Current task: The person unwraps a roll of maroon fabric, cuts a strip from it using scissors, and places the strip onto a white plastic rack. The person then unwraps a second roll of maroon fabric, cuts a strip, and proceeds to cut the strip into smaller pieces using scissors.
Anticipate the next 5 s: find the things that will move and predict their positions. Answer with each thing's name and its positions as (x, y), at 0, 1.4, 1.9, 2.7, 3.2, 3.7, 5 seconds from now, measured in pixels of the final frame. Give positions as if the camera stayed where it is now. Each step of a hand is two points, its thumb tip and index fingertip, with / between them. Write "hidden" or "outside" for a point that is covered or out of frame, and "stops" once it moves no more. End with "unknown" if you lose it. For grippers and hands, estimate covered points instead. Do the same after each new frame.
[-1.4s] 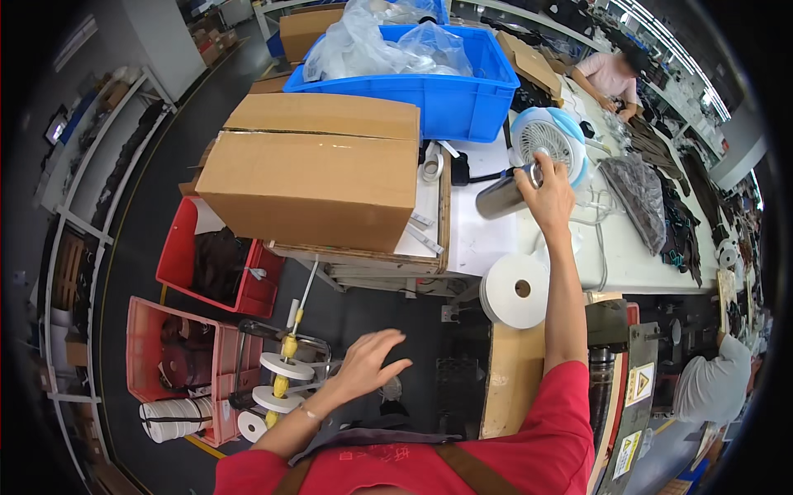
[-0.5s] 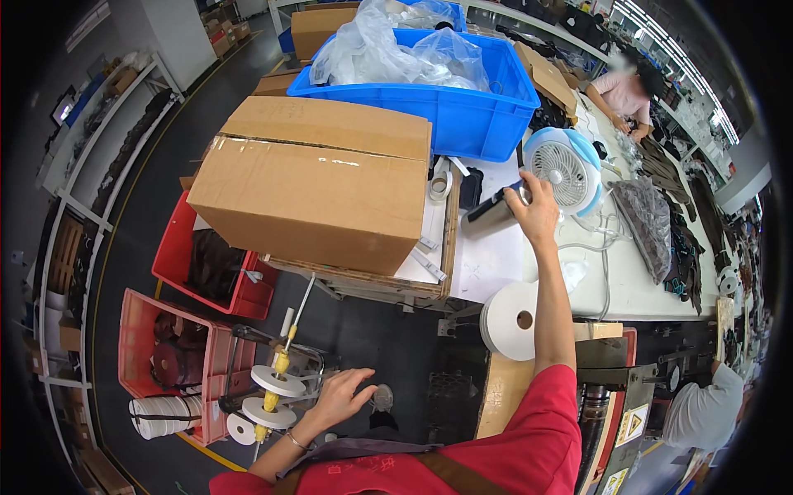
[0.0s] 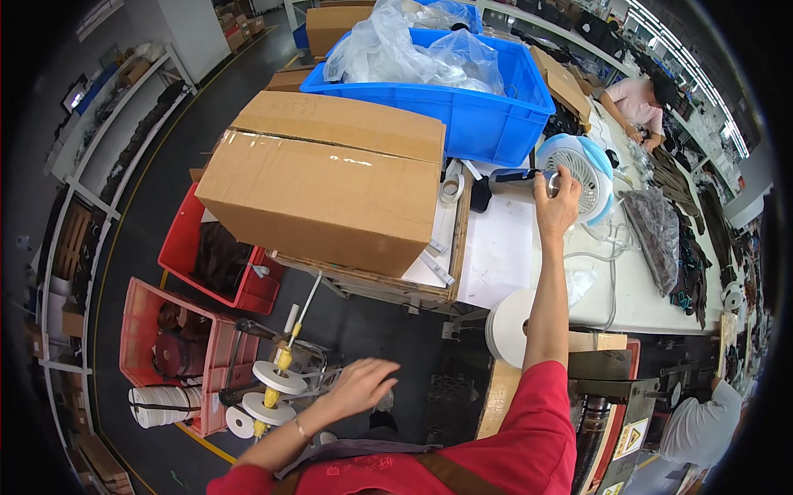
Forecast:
steel thermos bottle: (518, 182) (486, 180) (486, 174) hidden hidden hidden hidden
maroon fabric roll: (170, 354) (170, 354) (170, 354) (170, 354) (170, 354) (174, 356) (202, 484)
left hand: (393, 382)/(395, 367) (431, 380)/(436, 362) (340, 469)/(346, 457) outside (180, 378)/(168, 368) (192, 368)/(174, 346) (200, 478)/(211, 456)
right hand: (539, 176)/(558, 167) (485, 149)/(504, 136) (510, 154)/(530, 146) (190, 418)/(189, 408) (231, 484)/(229, 476) (227, 473)/(231, 466) outside/(215, 489)

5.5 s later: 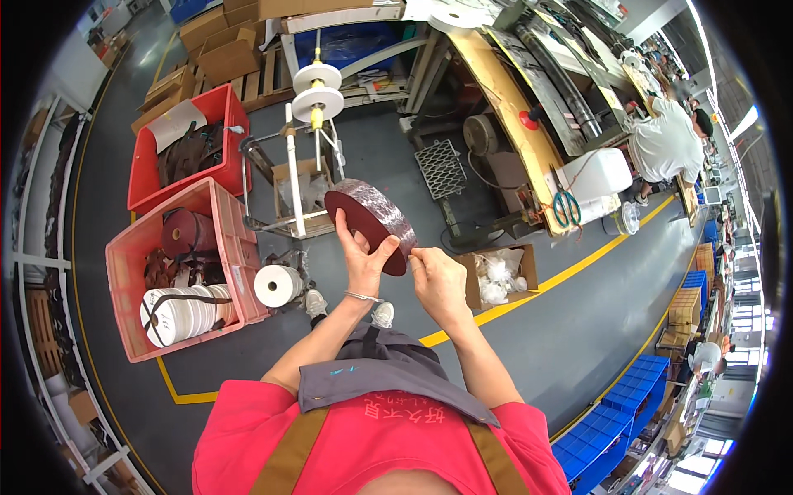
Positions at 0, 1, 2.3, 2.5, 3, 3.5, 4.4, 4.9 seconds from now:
maroon fabric roll: (369, 225) (367, 222) (353, 207) (352, 203) (377, 204) (422, 207) (459, 240) (428, 134)
clear plastic wrap: (387, 213) (386, 208) (378, 201) (379, 198) (401, 202) (446, 205) (469, 233) (489, 272)
left hand: (394, 238)/(343, 210) (395, 235)/(346, 204) (377, 241)/(339, 184) (378, 238)/(338, 178) (393, 246)/(368, 178) (448, 238)/(413, 176) (466, 231)/(450, 202) (357, 106)/(402, 99)
right hand: (414, 258)/(416, 254) (406, 249)/(410, 251) (385, 247)/(398, 237) (384, 247)/(396, 236) (404, 251)/(407, 240) (450, 250)/(453, 244) (508, 242)/(487, 259) (560, 286)/(557, 306)

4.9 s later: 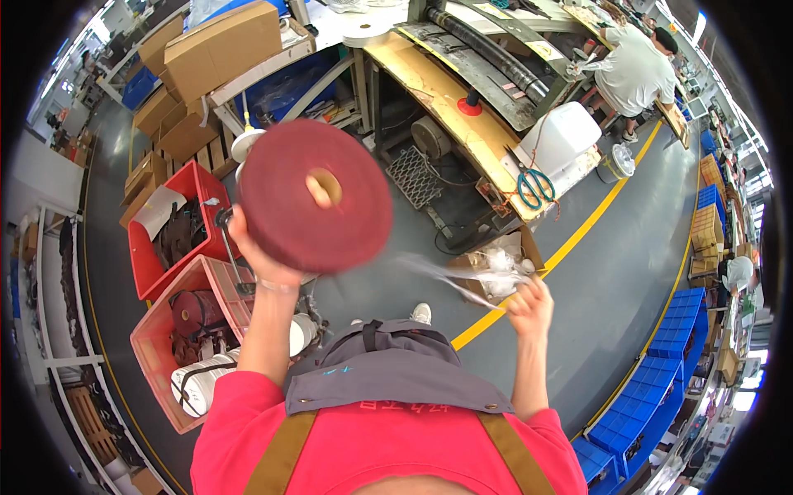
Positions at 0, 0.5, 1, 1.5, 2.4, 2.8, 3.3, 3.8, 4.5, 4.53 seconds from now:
maroon fabric roll: (316, 196) (322, 199) (344, 211) (386, 209) (404, 189) (426, 192) (409, 156) (430, 172) (455, 177) (456, 177)
clear plastic wrap: (468, 278) (539, 273) (518, 260) (535, 258) hidden hidden hidden hidden hidden hidden
teal-handled scissors: (532, 181) (532, 181) (532, 181) (532, 181) (521, 175) (576, 192) (535, 246) (516, 230) stops
left hand: (232, 210)/(280, 172) (255, 193)/(292, 172) (270, 225)/(299, 191) (316, 272)/(354, 197) (363, 251)/(384, 173) (441, 265)/(474, 210) (327, 154)/(373, 124) (327, 157)/(370, 131) unknown
right hand: (543, 275)/(544, 298) (540, 256)/(540, 264) (514, 271)/(516, 263) (454, 271)/(449, 266) (530, 188)/(534, 186) (583, 199)/(571, 185) (507, 260)/(524, 209) (496, 271)/(510, 210) (504, 257)/(515, 217) (504, 255)/(515, 217)

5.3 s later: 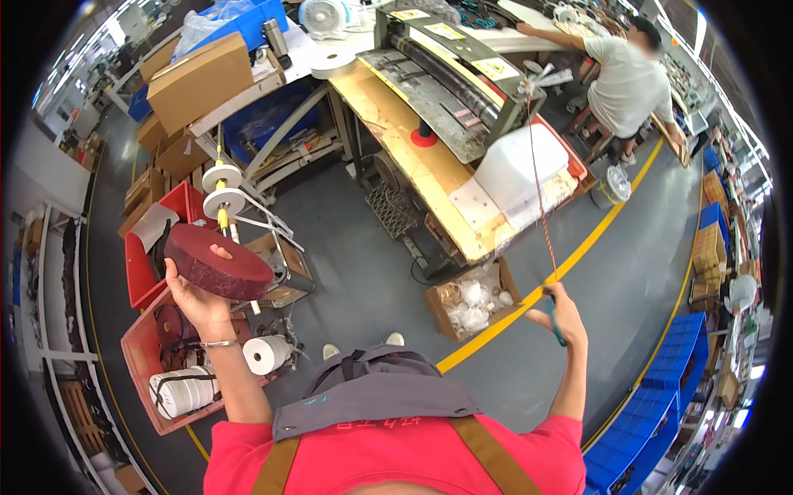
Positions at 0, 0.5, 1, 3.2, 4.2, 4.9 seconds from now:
maroon fabric roll: (218, 261) (258, 251) (256, 258) (312, 269) (249, 370) (218, 341)
teal-handled scissors: (555, 317) (443, 276) (427, 255) (470, 211) stops
left hand: (166, 259)/(187, 237) (197, 242)/(225, 221) (206, 251)/(232, 232) (309, 294)/(298, 227) (241, 417)/(269, 348) (223, 378)/(227, 370)
right hand: (534, 313)/(549, 291) (445, 278)/(449, 253) (432, 264)/(439, 242) (384, 152)/(388, 150) unknown

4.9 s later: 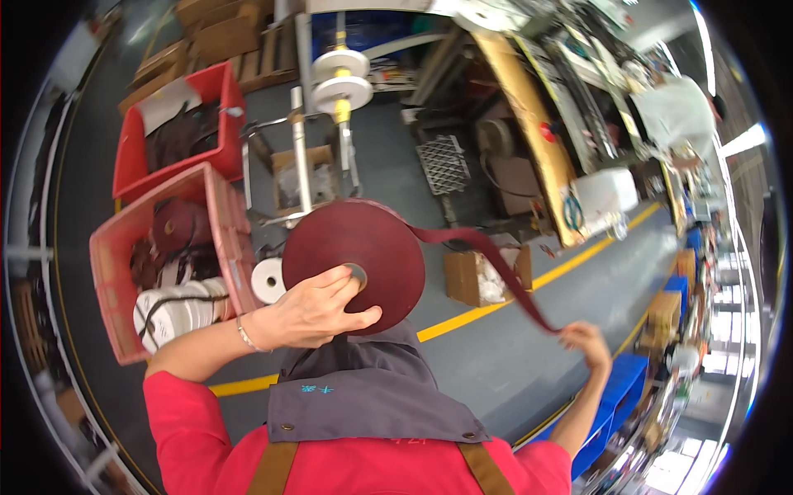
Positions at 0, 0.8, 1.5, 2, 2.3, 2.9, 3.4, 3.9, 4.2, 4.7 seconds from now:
maroon fabric roll: (353, 266) (307, 254) (300, 225) (290, 216) (289, 198) (289, 154) (300, 130) (302, 131) (292, 134) (297, 137)
left hand: (339, 320)/(376, 309) (287, 214)/(284, 209) (307, 194)/(306, 196) (304, 190)/(303, 192) (305, 186)/(305, 193) (277, 171)/(269, 152) (289, 137)/(283, 126) (291, 139)/(281, 124) (303, 138)/(308, 119) (296, 144)/(306, 125)
right hand: (566, 339)/(564, 334) (322, 260)/(315, 246) (318, 228)/(311, 212) (305, 219)/(300, 202) (304, 201)/(300, 185) (302, 157)/(298, 141) (310, 133)/(305, 114) (320, 128)/(315, 119) (322, 129)/(319, 123) (325, 144)/(326, 135)

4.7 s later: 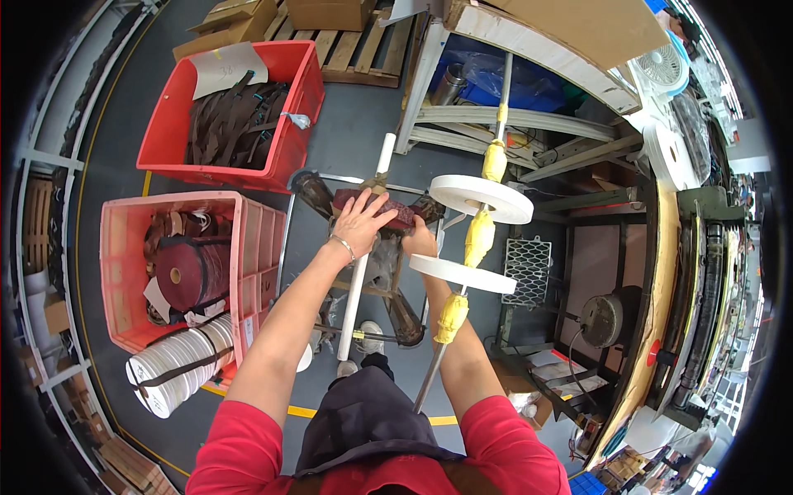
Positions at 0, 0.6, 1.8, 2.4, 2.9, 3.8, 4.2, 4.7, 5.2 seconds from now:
maroon fabric roll: (181, 275) (181, 275) (181, 275) (181, 275) (178, 273) (174, 350) (160, 463) outside (257, 477)
left hand: (370, 234)/(394, 211) (366, 231)/(390, 211) (368, 237)/(379, 203) (217, 285)/(185, 265) (210, 279)/(182, 247) (182, 346)/(183, 303) (145, 404)/(158, 361) (226, 457)/(211, 380) (254, 427)/(244, 364)
right hand: (410, 235)/(416, 217) (442, 223)/(448, 216) (482, 263)/(471, 267) (435, 392)/(436, 393) (407, 406)/(408, 405) (323, 411)/(327, 405) (266, 485)/(255, 485) outside (318, 480)/(326, 486)

